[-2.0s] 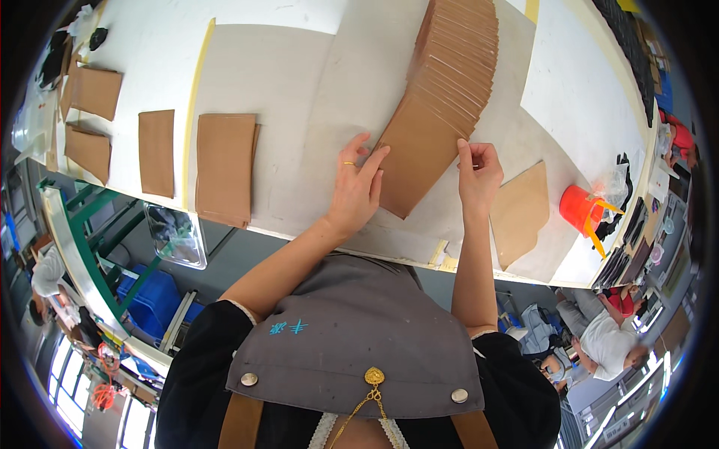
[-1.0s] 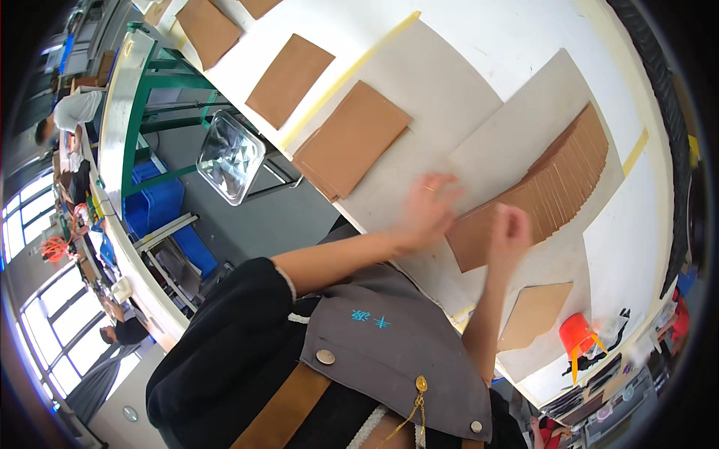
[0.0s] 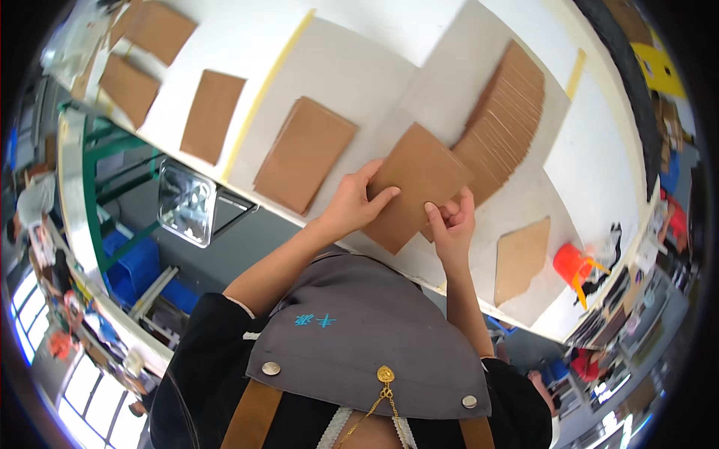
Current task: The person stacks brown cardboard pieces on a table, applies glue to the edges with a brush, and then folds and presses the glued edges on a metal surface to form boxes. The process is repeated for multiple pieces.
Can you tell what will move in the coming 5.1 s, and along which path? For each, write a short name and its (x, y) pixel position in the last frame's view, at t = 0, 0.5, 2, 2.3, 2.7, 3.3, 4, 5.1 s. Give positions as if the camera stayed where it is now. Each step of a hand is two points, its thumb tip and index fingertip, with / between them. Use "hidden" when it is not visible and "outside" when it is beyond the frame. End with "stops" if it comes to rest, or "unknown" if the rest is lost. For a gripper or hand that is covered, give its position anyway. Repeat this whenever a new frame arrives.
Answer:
brown rectangular piece: (416, 185) (450, 200) (461, 191) (461, 191) (461, 191) hidden hidden hidden
brown rectangular piece: (307, 154) (307, 154) (328, 142) (370, 147) (406, 166) (444, 205) (448, 202) (468, 190)
brown rectangular piece: hidden hidden hidden hidden (340, 175) (340, 144) (340, 144) (407, 185)
left hand: (393, 194)/(385, 153) (424, 190)/(436, 172) (320, 164)/(294, 139) (320, 160)/(294, 137) (329, 167)/(322, 155) (422, 204)/(428, 178) (422, 192)/(435, 178) (378, 186)/(383, 174)
right hand: (431, 204)/(455, 177) (457, 212)/(477, 189) (346, 151)/(353, 154) (388, 157)/(387, 162) (439, 164)/(437, 161) (453, 220)/(465, 217) (458, 211)/(472, 190) (412, 210)/(425, 183)

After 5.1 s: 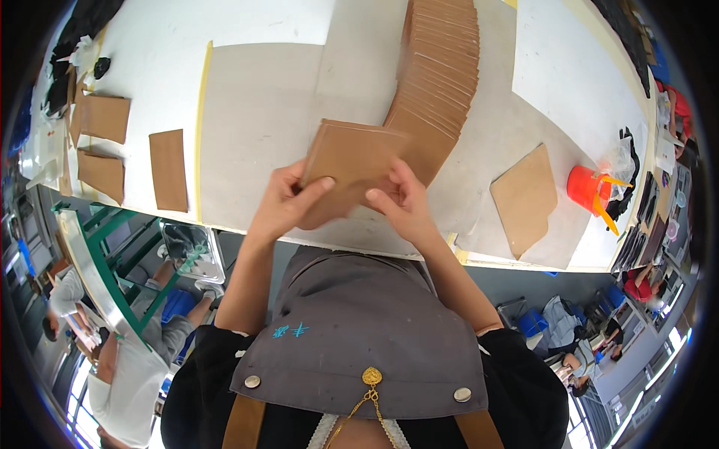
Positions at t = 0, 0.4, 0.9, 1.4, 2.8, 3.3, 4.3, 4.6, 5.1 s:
brown rectangular piece: (351, 166) (409, 172) stops
yellow-handled glue brush: (604, 214) (604, 214) (604, 214) (604, 214) (604, 214) (604, 214) (613, 220) (622, 237) (613, 232)
left hand: (324, 178)/(328, 164) (377, 174)/(383, 146) (378, 170)/(385, 152) (403, 183)/(400, 143) (426, 177)/(411, 136) (415, 164)/(411, 125) (570, 198)/(572, 157) stops
right hand: (371, 189)/(377, 156) (423, 185)/(448, 160) (423, 181)/(440, 152) (447, 161)/(453, 149) (446, 140)/(455, 129) (558, 219)/(568, 221) (601, 203)/(600, 203) (611, 223)/(610, 223) (596, 224)/(599, 220)

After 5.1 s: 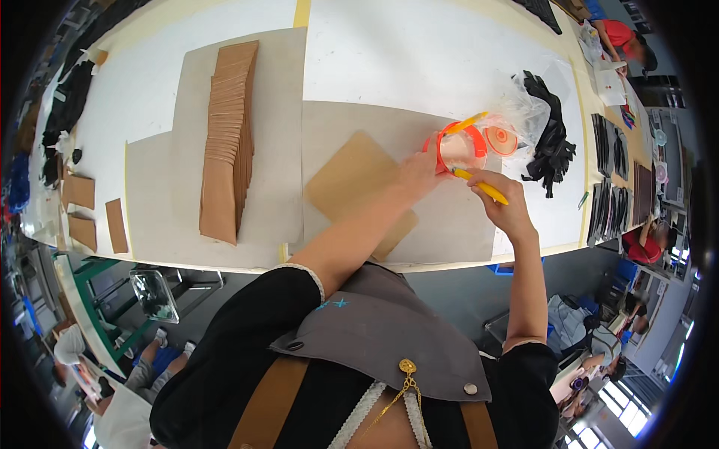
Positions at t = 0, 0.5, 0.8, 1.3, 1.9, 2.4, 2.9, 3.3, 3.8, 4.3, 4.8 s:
yellow-handled glue brush: (472, 181) (507, 171) (490, 185) (489, 176) (502, 171) (479, 169) (485, 167) (510, 174) (506, 176) (504, 213) (480, 172)
orange glue bucket: (457, 149) (457, 150) (457, 149) (457, 149) (458, 149) (460, 148) (460, 150) (461, 148) (461, 147) (462, 146) (438, 161)
left hand: (452, 177)/(432, 131) (453, 176)/(433, 129) (453, 177)/(432, 131) (454, 175)/(434, 131) (454, 172)/(435, 129) (456, 176)/(436, 130) (459, 175)/(439, 131) (458, 176)/(440, 129) (458, 175)/(442, 132) (467, 169)/(450, 133) (393, 199)/(386, 167)
right hand: (471, 187)/(471, 179) (507, 176)/(507, 169) (489, 187)/(491, 182) (501, 176)/(501, 174) (513, 162)/(510, 174) (485, 155)/(489, 171) (493, 154)/(498, 171) (516, 157)/(519, 176) (511, 180)/(513, 179) (515, 208)/(515, 200) (506, 169)/(487, 158)

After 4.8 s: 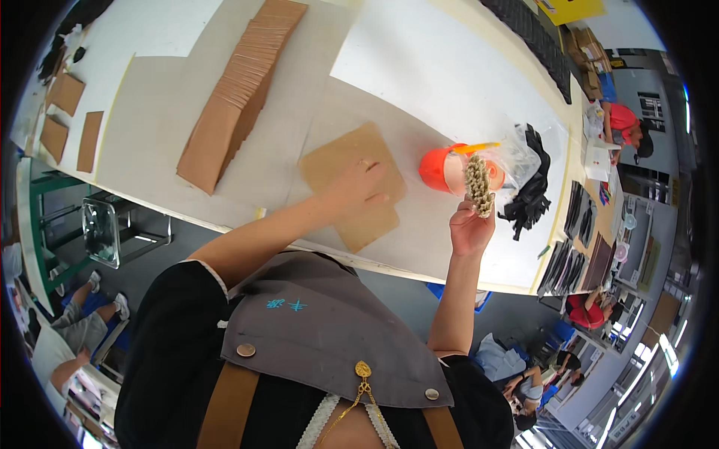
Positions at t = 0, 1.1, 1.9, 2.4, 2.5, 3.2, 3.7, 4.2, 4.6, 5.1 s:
yellow-handled glue brush: (477, 193) (287, 8) (294, 12) outside outside outside (266, 27) (272, 25) (330, 1) (327, 16)
left hand: (382, 196)/(386, 165) (278, 95)/(276, 68) (275, 96)/(273, 70) (275, 97)/(273, 70) (275, 97)/(273, 70) (275, 97)/(273, 70) (266, 103)/(265, 75) (265, 111)/(265, 85) (264, 110)/(264, 84) (248, 112)/(248, 87)
right hand: (494, 199)/(481, 185) (286, 4)/(289, 3) outside outside outside outside (268, 23)/(272, 23) (275, 7)/(284, 11) (315, 4)/(323, 6) (327, 17)/(331, 17)

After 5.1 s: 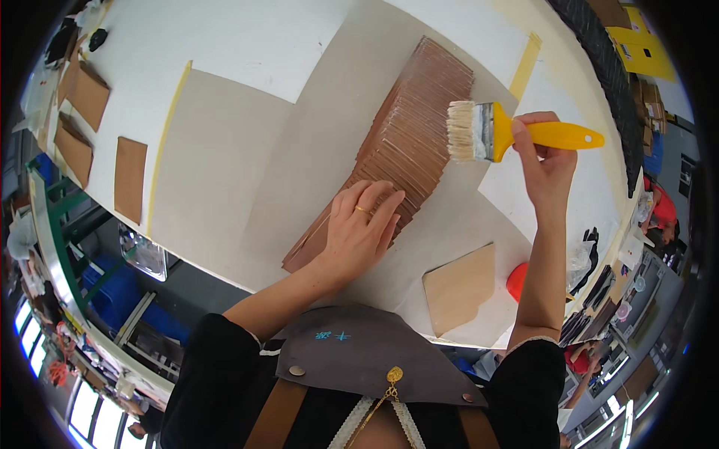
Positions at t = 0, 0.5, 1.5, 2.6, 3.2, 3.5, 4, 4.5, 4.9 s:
yellow-handled glue brush: (511, 131) (460, 110) (511, 139) (477, 33) (458, 117) (439, 148) (438, 216) (517, 186) (502, 280)
left hand: (389, 222)/(397, 195) (370, 243)/(375, 217) (369, 241)/(376, 216) (370, 245)/(374, 213) (366, 247)/(370, 220) (366, 244)/(370, 220) (367, 241)/(373, 218) (366, 239)/(373, 216) (374, 246)/(376, 225)
right hand: (512, 136)/(513, 133) (428, 120)/(435, 121) (453, 174)/(457, 167) (465, 27)/(473, 29) (448, 117)/(453, 115) (421, 154)/(427, 150) (440, 200)/(448, 198) (496, 179)/(502, 172) (475, 278)/(488, 277)

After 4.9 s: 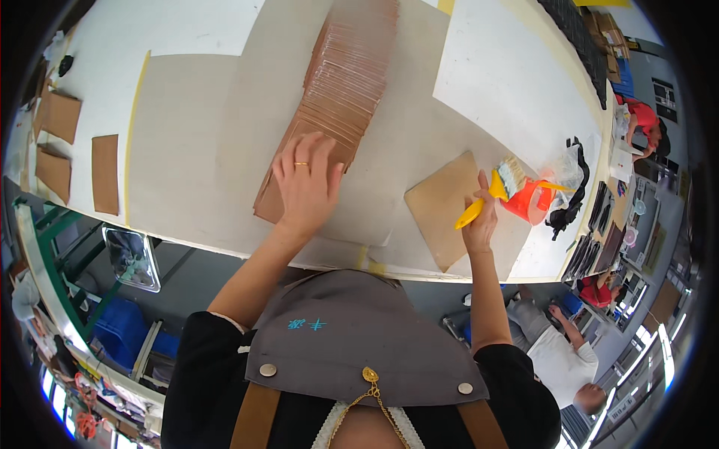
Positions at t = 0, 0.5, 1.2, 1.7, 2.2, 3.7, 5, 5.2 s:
yellow-handled glue brush: (492, 192) (476, 206) (427, 175) (407, 162) (405, 161) (345, 124) (372, 110) (387, 65)
tan cardboard template sheet: (444, 209) (451, 214) (339, 215) (324, 197) stops
left hand: (342, 170)/(337, 144) (442, 179)/(435, 156) (303, 179)/(291, 138) (288, 151)/(295, 137) (288, 151)/(296, 136) (336, 176)/(311, 146) stops
right hand: (464, 199)/(476, 191) (440, 215)/(462, 204) (396, 186)/(411, 178) (378, 172)/(394, 159) (373, 173)/(390, 159) (345, 117)/(351, 117) (356, 104)/(359, 108) (367, 75)/(372, 73)

